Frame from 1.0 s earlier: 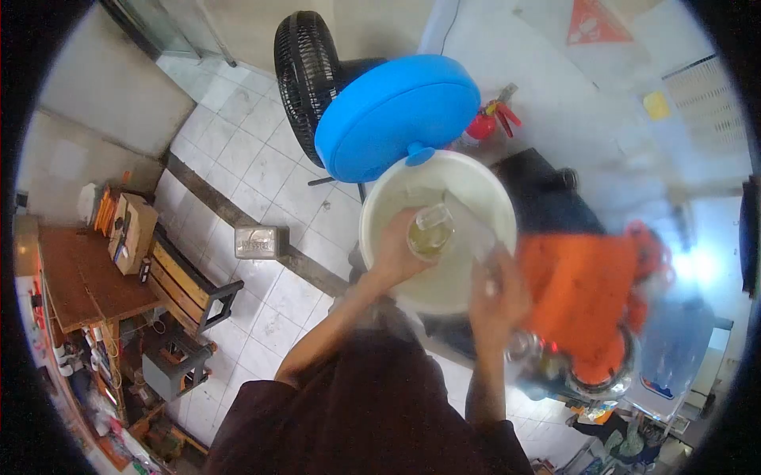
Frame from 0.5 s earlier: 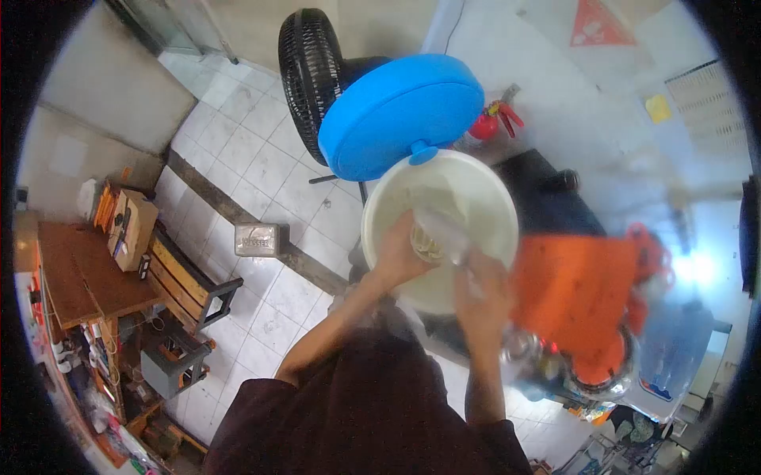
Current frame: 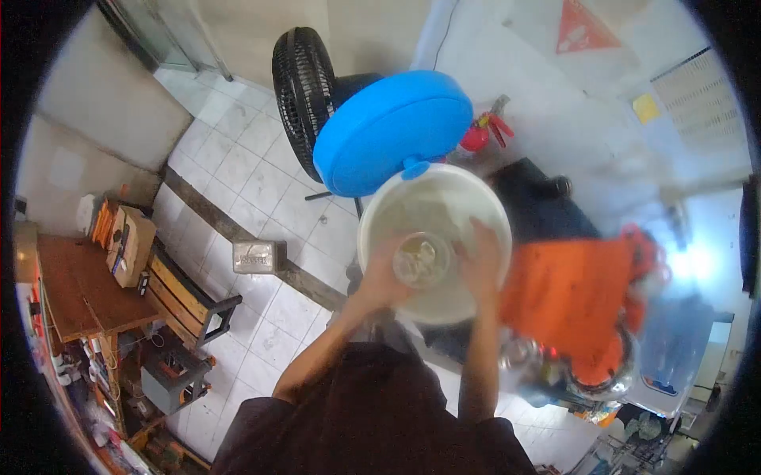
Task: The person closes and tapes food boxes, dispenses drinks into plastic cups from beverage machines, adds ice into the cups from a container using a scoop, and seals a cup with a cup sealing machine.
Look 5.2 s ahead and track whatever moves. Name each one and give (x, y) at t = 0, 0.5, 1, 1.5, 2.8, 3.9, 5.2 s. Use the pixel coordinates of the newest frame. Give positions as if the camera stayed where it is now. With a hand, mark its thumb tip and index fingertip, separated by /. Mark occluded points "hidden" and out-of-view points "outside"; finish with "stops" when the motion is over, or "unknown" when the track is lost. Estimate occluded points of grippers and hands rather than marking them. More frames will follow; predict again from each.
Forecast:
clear plastic drink cup: (421, 260) (337, 290) (347, 302) (453, 348) (546, 428) (588, 425) (602, 424)
round blue ice bucket lid: (394, 132) (405, 99) (441, 242) (462, 310) stops
left hand: (426, 282)/(417, 235) (359, 304)/(329, 262) (374, 321)/(350, 269) (459, 368)/(462, 328) (523, 451)/(548, 412) (588, 425)/(604, 404) (596, 433)/(614, 416)
right hand: (460, 241)/(473, 220) (416, 145)/(441, 134) (451, 233)/(466, 210) (476, 387)/(520, 331) (537, 436)/(564, 422) (622, 382)/(623, 389) (616, 422)/(622, 418)

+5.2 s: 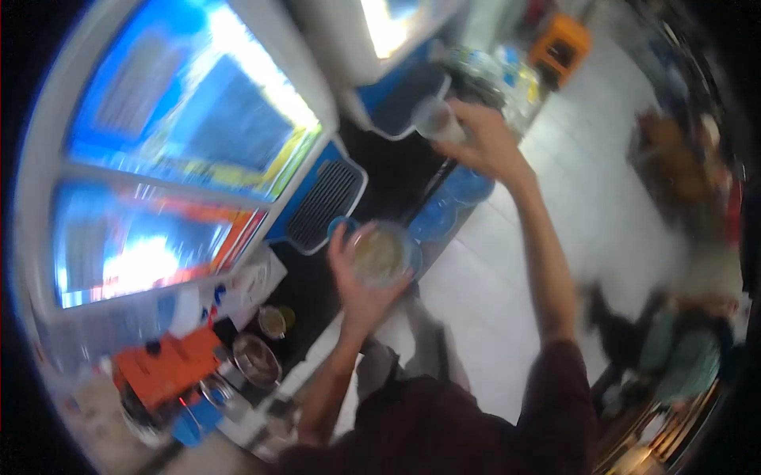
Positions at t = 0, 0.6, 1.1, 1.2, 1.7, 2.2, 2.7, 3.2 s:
clear plastic drink cup: (379, 254) (405, 215) (386, 217) (367, 236) (287, 405) (226, 443) (203, 422) (213, 401)
small translucent measuring cup: (436, 121) (438, 200) (426, 154) (421, 117) hidden hidden hidden hidden
left hand: (409, 271)/(345, 225) (431, 235)/(370, 180) (417, 236)/(345, 186) (403, 251)/(325, 210) (304, 406)/(267, 396) (235, 438)/(210, 441) (232, 450)/(210, 447) (237, 457)/(217, 457)
right hand: (444, 144)/(440, 113) (468, 188)/(441, 172) (432, 176)/(424, 143) (409, 140)/(418, 119) (426, 118)/(432, 104) (236, 458)/(202, 436) (212, 431)/(191, 417) (239, 420)/(236, 410)

